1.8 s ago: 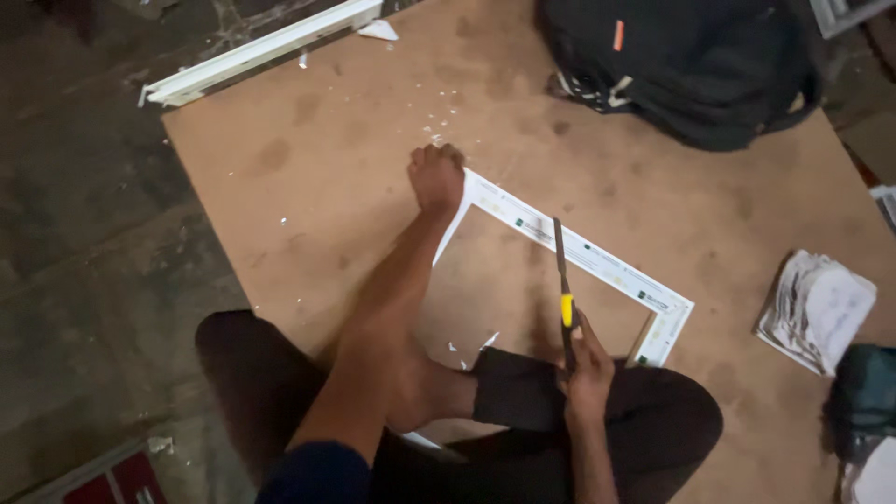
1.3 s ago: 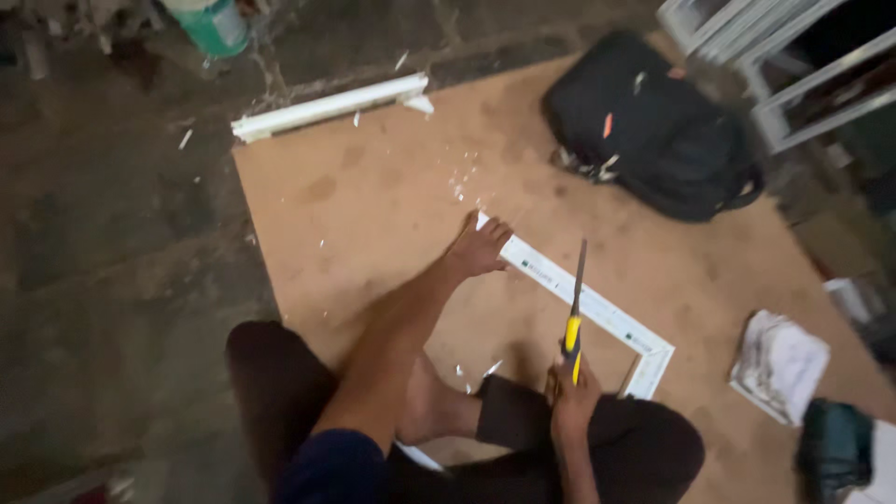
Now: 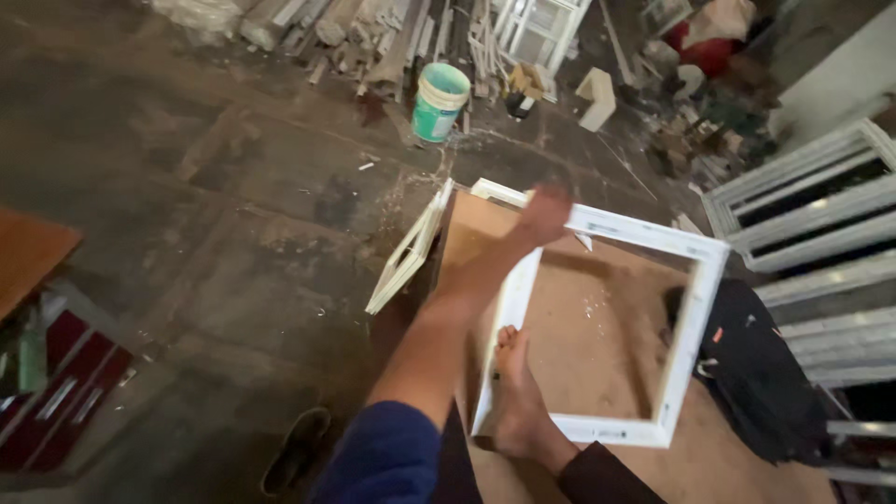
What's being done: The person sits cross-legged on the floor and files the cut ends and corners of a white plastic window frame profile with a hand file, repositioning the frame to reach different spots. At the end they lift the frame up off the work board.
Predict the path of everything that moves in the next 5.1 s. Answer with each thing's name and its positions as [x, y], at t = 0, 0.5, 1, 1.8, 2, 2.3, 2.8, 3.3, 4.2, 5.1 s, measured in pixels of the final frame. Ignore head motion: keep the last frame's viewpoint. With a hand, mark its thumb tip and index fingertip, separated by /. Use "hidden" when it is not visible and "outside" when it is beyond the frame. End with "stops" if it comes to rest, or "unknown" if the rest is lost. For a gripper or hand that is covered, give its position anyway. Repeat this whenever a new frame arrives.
white plastic window frame: [599, 325] [555, 383] [583, 437] [556, 454] [561, 453] [551, 414] [560, 444] stops
hand file with yellow and black handle: hidden outside outside [642, 488] [605, 463] [551, 420] [536, 434] [635, 445] [633, 335] [616, 360]
left hand: [574, 230]/[570, 201] [492, 315]/[478, 295] [477, 381]/[485, 357] [436, 416]/[436, 399] [434, 403]/[432, 398] [431, 394]/[428, 390] [526, 369]/[523, 376] [562, 402]/[561, 425] [558, 401]/[550, 403] [551, 389]/[551, 387]
right hand: [484, 371]/[505, 326] [585, 459]/[639, 422] outside outside outside/[639, 502] [505, 403]/[503, 393] [563, 475]/[556, 463] [581, 415]/[591, 406] [589, 328]/[589, 322] [583, 363]/[584, 363]

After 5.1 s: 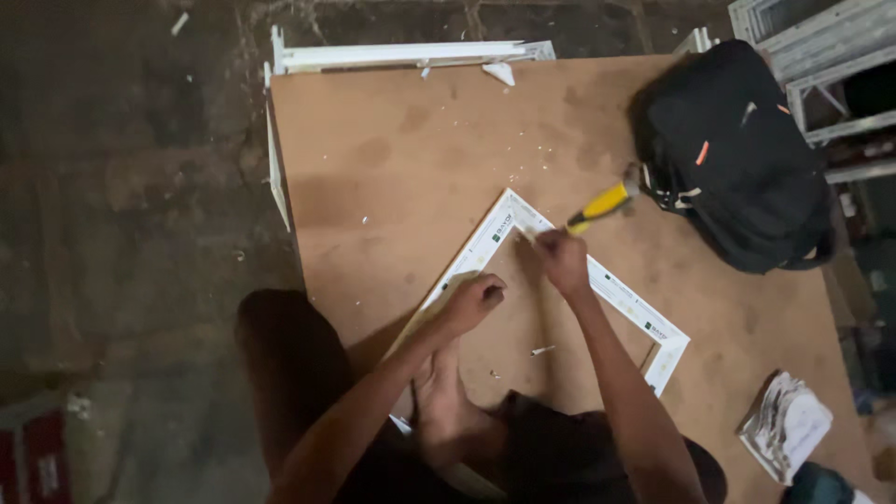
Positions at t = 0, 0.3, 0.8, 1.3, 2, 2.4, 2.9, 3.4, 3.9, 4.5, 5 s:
hand file with yellow and black handle: [578, 223] [665, 362] [652, 390] [662, 391] [625, 365] [626, 360] [572, 180] [569, 175] [569, 172] [629, 269] [706, 378]
left hand: [504, 288]/[505, 283] [494, 225]/[498, 217] [487, 219]/[487, 216] [495, 167]/[488, 165] [498, 199]/[499, 192] [479, 189]/[476, 188] [477, 232]/[472, 214] [480, 231]/[477, 216] [479, 232]/[475, 217] [473, 229]/[471, 216] [493, 217]/[485, 187]
right hand: [537, 239]/[539, 237] [590, 348]/[591, 341] [581, 367]/[585, 358] [592, 370]/[595, 359] [565, 356]/[565, 345] [565, 348]/[566, 338] [518, 193]/[517, 189] [516, 187]/[516, 183] [514, 189]/[514, 185] [567, 288]/[570, 281] [627, 349]/[633, 341]

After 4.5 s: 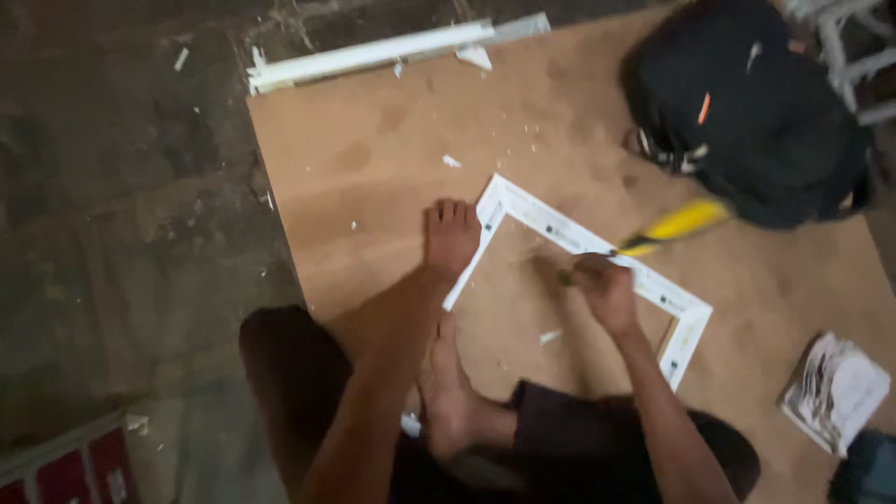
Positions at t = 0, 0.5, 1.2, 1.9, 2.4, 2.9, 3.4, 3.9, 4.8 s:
hand file with yellow and black handle: [637, 245] [733, 354] [705, 351] [703, 346] [701, 345] [701, 343] [684, 331] [677, 326] [682, 332]
left hand: [470, 222]/[467, 209] [489, 207]/[478, 178] [473, 185]/[469, 180] [489, 194]/[479, 194] [487, 200]/[480, 200] [474, 180]/[470, 167] [469, 183]/[467, 175] [479, 182]/[478, 176] [477, 188]/[477, 186]
right hand: [574, 272]/[576, 265] [643, 330]/[648, 322] [623, 332]/[624, 320] [623, 327]/[625, 315] [622, 326]/[625, 314] [622, 325]/[625, 313] [613, 318]/[613, 305] stops

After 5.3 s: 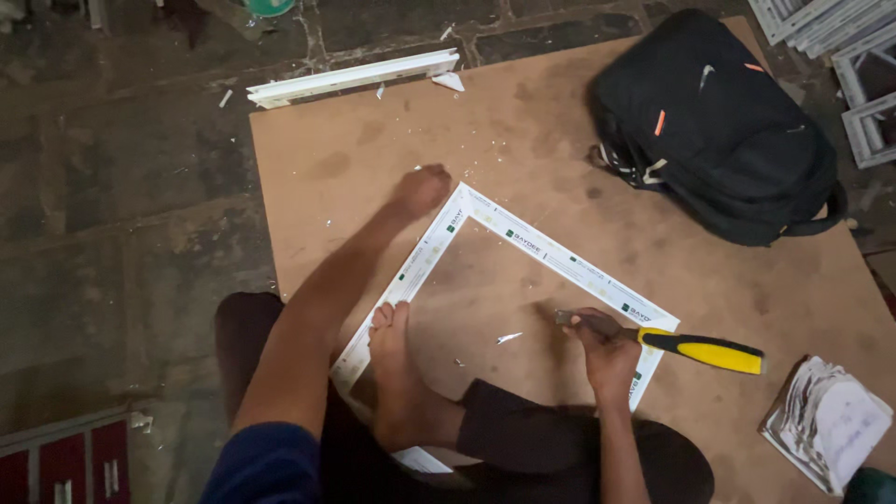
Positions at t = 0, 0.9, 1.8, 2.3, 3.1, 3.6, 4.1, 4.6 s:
hand file with yellow and black handle: [650, 337] [650, 340] [466, 325] [436, 310] [502, 274] [491, 274] [492, 270] [478, 227]
left hand: [446, 181]/[448, 178] [447, 164]/[447, 156] [412, 299]/[426, 292] [417, 274]/[437, 281] [483, 237]/[456, 215] [478, 223]/[449, 206] [477, 219]/[449, 204] [468, 210]/[453, 207]
right hand: [576, 320]/[578, 310] [578, 322]/[580, 312] [426, 298]/[419, 298] [410, 297]/[417, 282] [505, 293]/[515, 277] [491, 286]/[504, 274] [492, 286]/[504, 271] [481, 250]/[492, 238]

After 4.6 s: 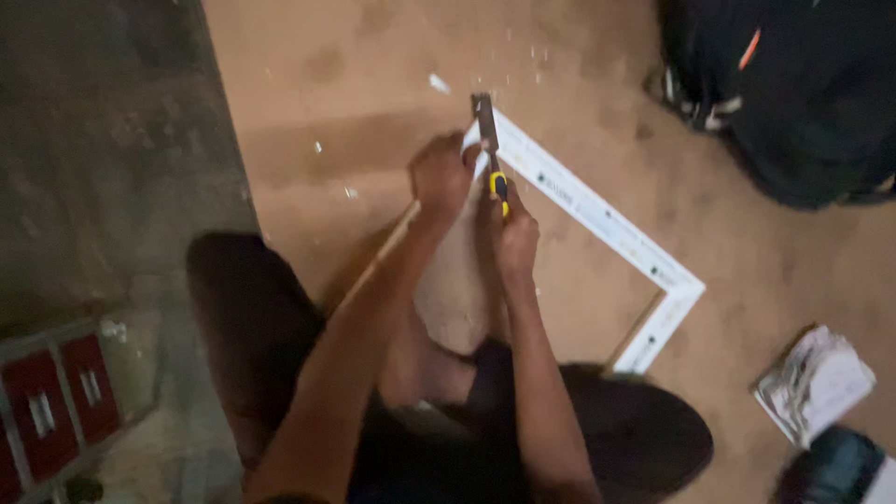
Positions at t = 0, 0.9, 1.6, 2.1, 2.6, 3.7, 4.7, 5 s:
white plastic window frame: [515, 297] [515, 295] [518, 296] [517, 299] [516, 294] [478, 297] [519, 278] [529, 282]
hand file with yellow and black handle: [496, 171] [503, 221] [500, 221] [498, 198] [526, 183] [802, 429] [748, 313] [734, 293]
left hand: [484, 147]/[465, 140] [493, 164]/[464, 140] [492, 161]/[465, 140] [491, 160]/[466, 138] [481, 142]/[463, 136] [555, 204]/[559, 154] [609, 181]/[610, 164] [618, 175]/[618, 152]
right hand: [497, 201]/[510, 184] [502, 247]/[516, 232] [500, 236]/[513, 218] [497, 223]/[510, 209] [534, 207]/[541, 191] [756, 406]/[762, 402] [702, 303]/[706, 305] [693, 282]/[716, 305]

